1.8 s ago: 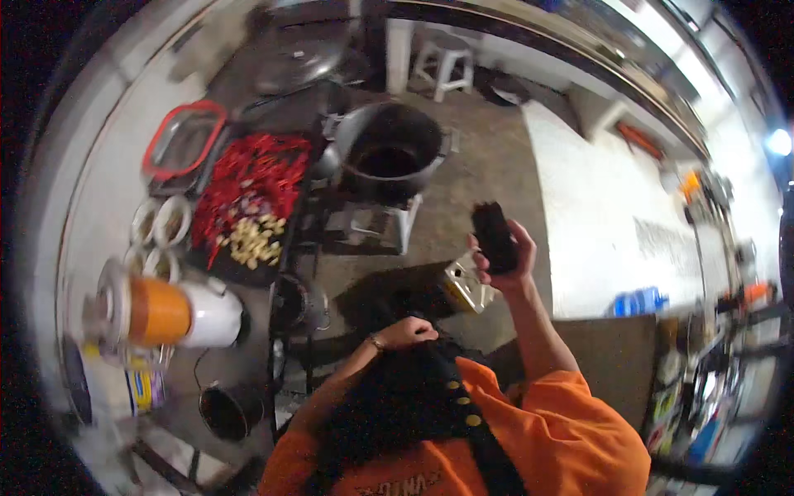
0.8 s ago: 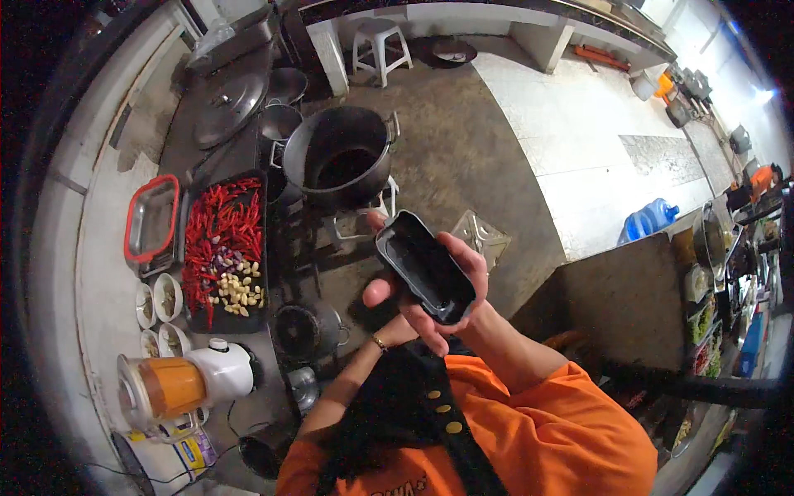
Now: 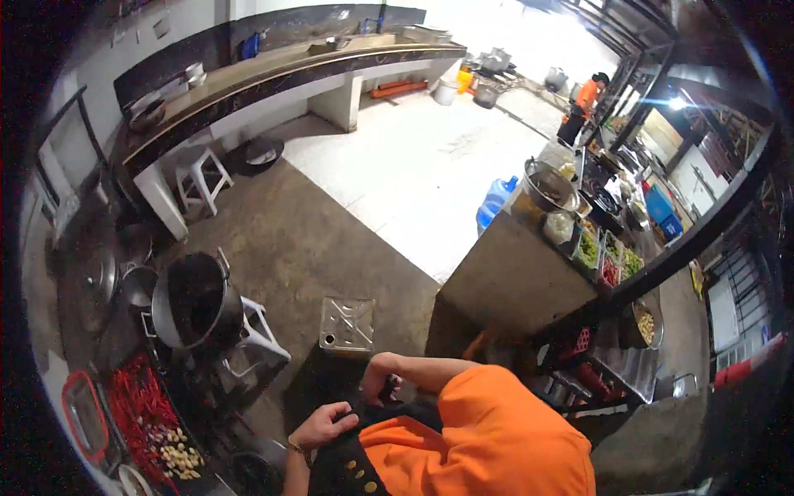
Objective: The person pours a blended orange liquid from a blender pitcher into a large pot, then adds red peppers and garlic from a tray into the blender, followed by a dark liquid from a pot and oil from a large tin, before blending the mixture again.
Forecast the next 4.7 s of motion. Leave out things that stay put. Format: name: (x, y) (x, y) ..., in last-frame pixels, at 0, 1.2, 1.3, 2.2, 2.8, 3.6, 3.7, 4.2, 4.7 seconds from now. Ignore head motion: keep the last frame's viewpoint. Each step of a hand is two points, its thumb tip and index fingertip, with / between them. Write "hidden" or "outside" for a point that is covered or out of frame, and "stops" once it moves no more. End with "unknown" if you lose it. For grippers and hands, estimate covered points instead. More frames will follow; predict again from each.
round translucent blender lid: hidden hidden hidden hidden hidden (151, 394) (197, 352) (342, 290) (318, 269)
left hand: (357, 419)/(350, 424) (342, 391)/(337, 396) (342, 390)/(337, 396) (289, 362)/(273, 354) unknown
right hand: (380, 405)/(383, 403) (351, 396)/(359, 389) (349, 396)/(355, 389) (361, 364)/(352, 359) unknown

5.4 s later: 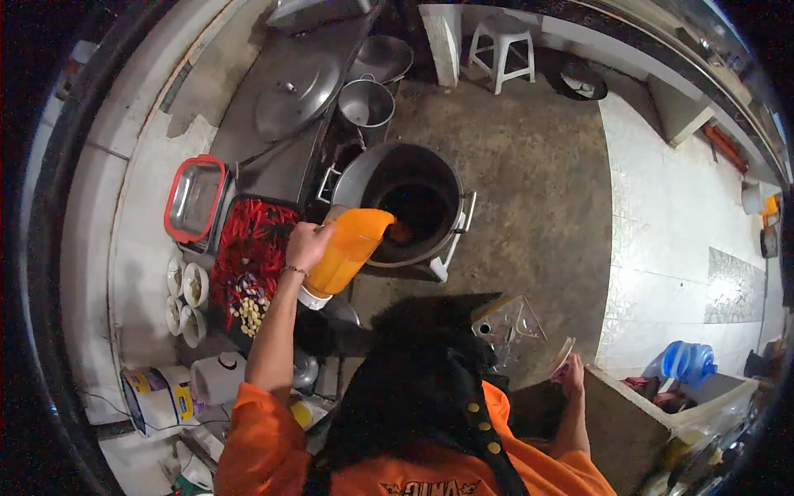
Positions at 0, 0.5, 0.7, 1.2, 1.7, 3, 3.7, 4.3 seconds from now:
round translucent blender lid: (562, 358) (555, 374) (555, 377) (541, 386) (548, 384) (553, 373) (531, 308) (466, 293)
clear blender pitcher: (346, 252) (351, 245) (351, 243) (359, 238) (364, 232) (336, 231) (333, 222) (189, 317)
left hand: (333, 224)/(321, 241) (356, 209)/(339, 217) (364, 206)/(347, 212) (388, 203)/(371, 203) (399, 207)/(388, 205) (359, 191)/(340, 196) (294, 243)/(298, 238) (170, 362)/(174, 361)
right hand: (573, 354)/(563, 358) (564, 370)/(556, 375) (565, 372)/(556, 375) (553, 382)/(545, 386) (557, 383)/(551, 386) (560, 372)/(555, 369) (548, 304)/(539, 291) (500, 266)/(485, 258)

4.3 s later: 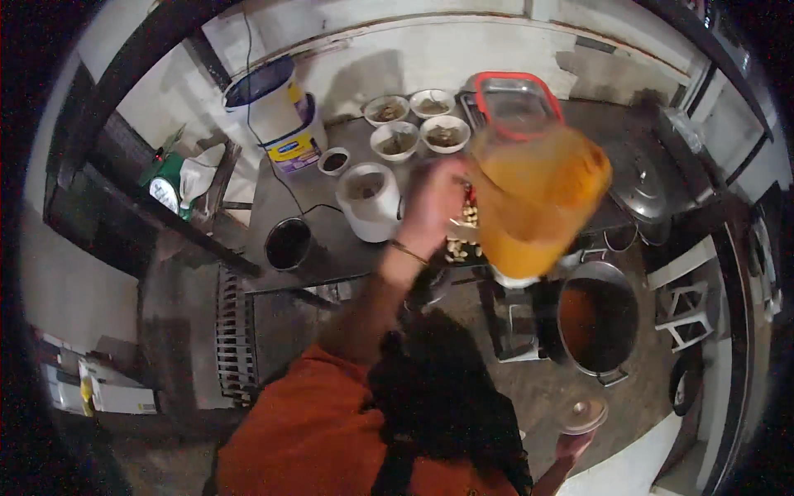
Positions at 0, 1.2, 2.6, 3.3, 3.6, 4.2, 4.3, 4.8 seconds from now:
round translucent blender lid: (579, 414) (496, 342) (590, 194) stops
clear blender pitcher: (533, 201) (359, 154) (342, 154) stops
handful of red chilies, garlic and onion: (472, 222) (472, 222) (472, 222) (490, 205) (485, 198) (508, 167) (508, 153) (344, 53)
left hand: (453, 171)/(462, 180) (304, 151)/(305, 159) (450, 239)/(436, 214) (473, 200)/(473, 194) (473, 192)/(478, 191) (506, 148)/(505, 148) (507, 132)/(506, 132) (334, 33)/(333, 36)
right hand: (593, 421)/(590, 407) (502, 357)/(510, 346) (527, 219)/(534, 207) (487, 196)/(489, 189) (495, 185)/(484, 184) (514, 161)/(509, 155) (522, 146)/(510, 140) (364, 29)/(349, 33)

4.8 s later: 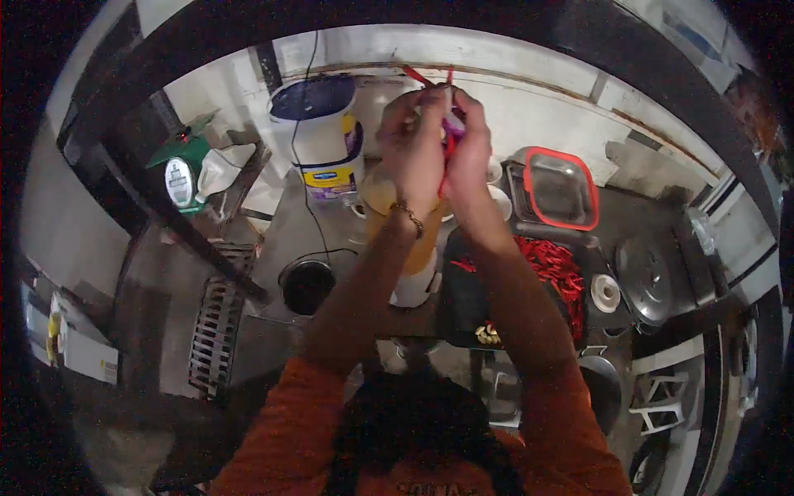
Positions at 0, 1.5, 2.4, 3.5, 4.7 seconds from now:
handful of red chilies, garlic and onion: hidden (539, 277) (514, 282) (530, 268) (403, 144)
left hand: (442, 97)/(437, 96) (485, 277)/(482, 267) (484, 287)/(473, 267) (521, 257)/(520, 257) (401, 129)/(404, 141)
right hand: (471, 99)/(451, 96) (488, 330)/(490, 318) (510, 269)/(513, 258) (535, 264)/(529, 253) (426, 126)/(414, 130)

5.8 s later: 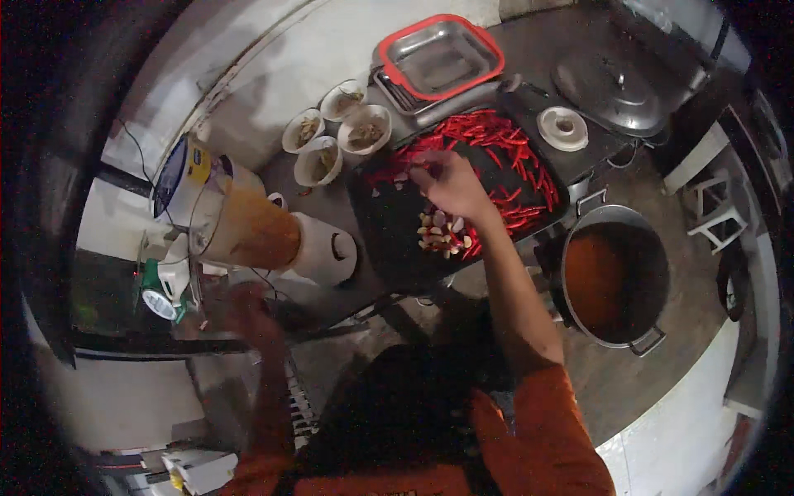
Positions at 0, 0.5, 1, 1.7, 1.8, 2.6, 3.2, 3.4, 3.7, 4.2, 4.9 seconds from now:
handful of red chilies, garlic and onion: (453, 233) (453, 233) (453, 233) (453, 233) (453, 233) (451, 226) (461, 210) (461, 205) (455, 211) (461, 209) (445, 187)
left hand: (255, 277)/(255, 269) (325, 198)/(320, 198) (322, 197)/(317, 196) (204, 194)/(199, 206) (207, 210)/(202, 221) (446, 255)/(415, 223) (438, 220)/(412, 205) (436, 231)/(415, 215) (422, 230)/(401, 219) (423, 207)/(420, 198) (423, 183)/(429, 179)
right hand: (415, 175)/(413, 169) (575, 268)/(573, 254) (572, 335)/(571, 324) (465, 236)/(460, 223) (456, 236)/(450, 224) (475, 230)/(474, 189) (486, 173)/(491, 150) (474, 144)/(477, 123) (465, 161)/(470, 142) (480, 192)/(484, 173) (451, 177)/(444, 182)

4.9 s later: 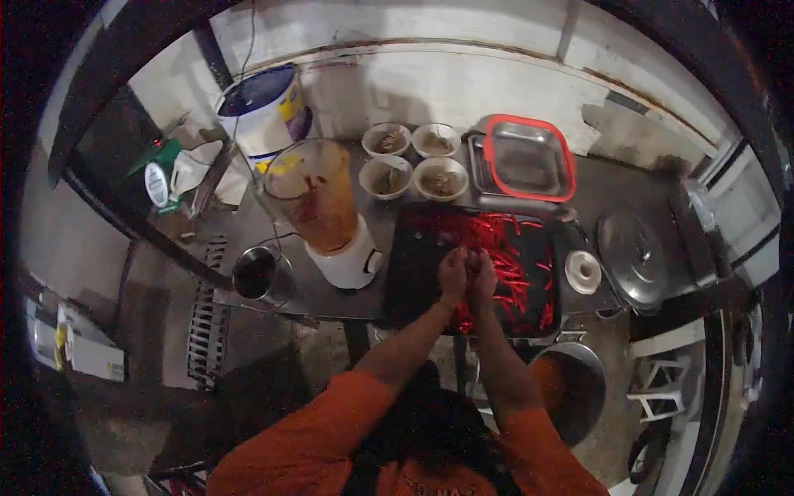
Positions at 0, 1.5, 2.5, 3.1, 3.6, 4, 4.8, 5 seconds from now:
handful of red chilies, garlic and onion: (470, 263) (304, 104) (318, 188) stops
left hand: (459, 250)/(463, 249) (265, 97)/(276, 97) (291, 128)/(286, 111) (293, 134)/(307, 117) (222, 185)/(230, 179) (243, 259)/(244, 261) (284, 279)/(286, 261) (402, 417)/(408, 413)
right hand: (480, 258)/(472, 258) (291, 92)/(286, 84) (300, 122)/(294, 134) (343, 115)/(331, 126) (480, 214)/(474, 214) (482, 365)/(480, 363) outside outside

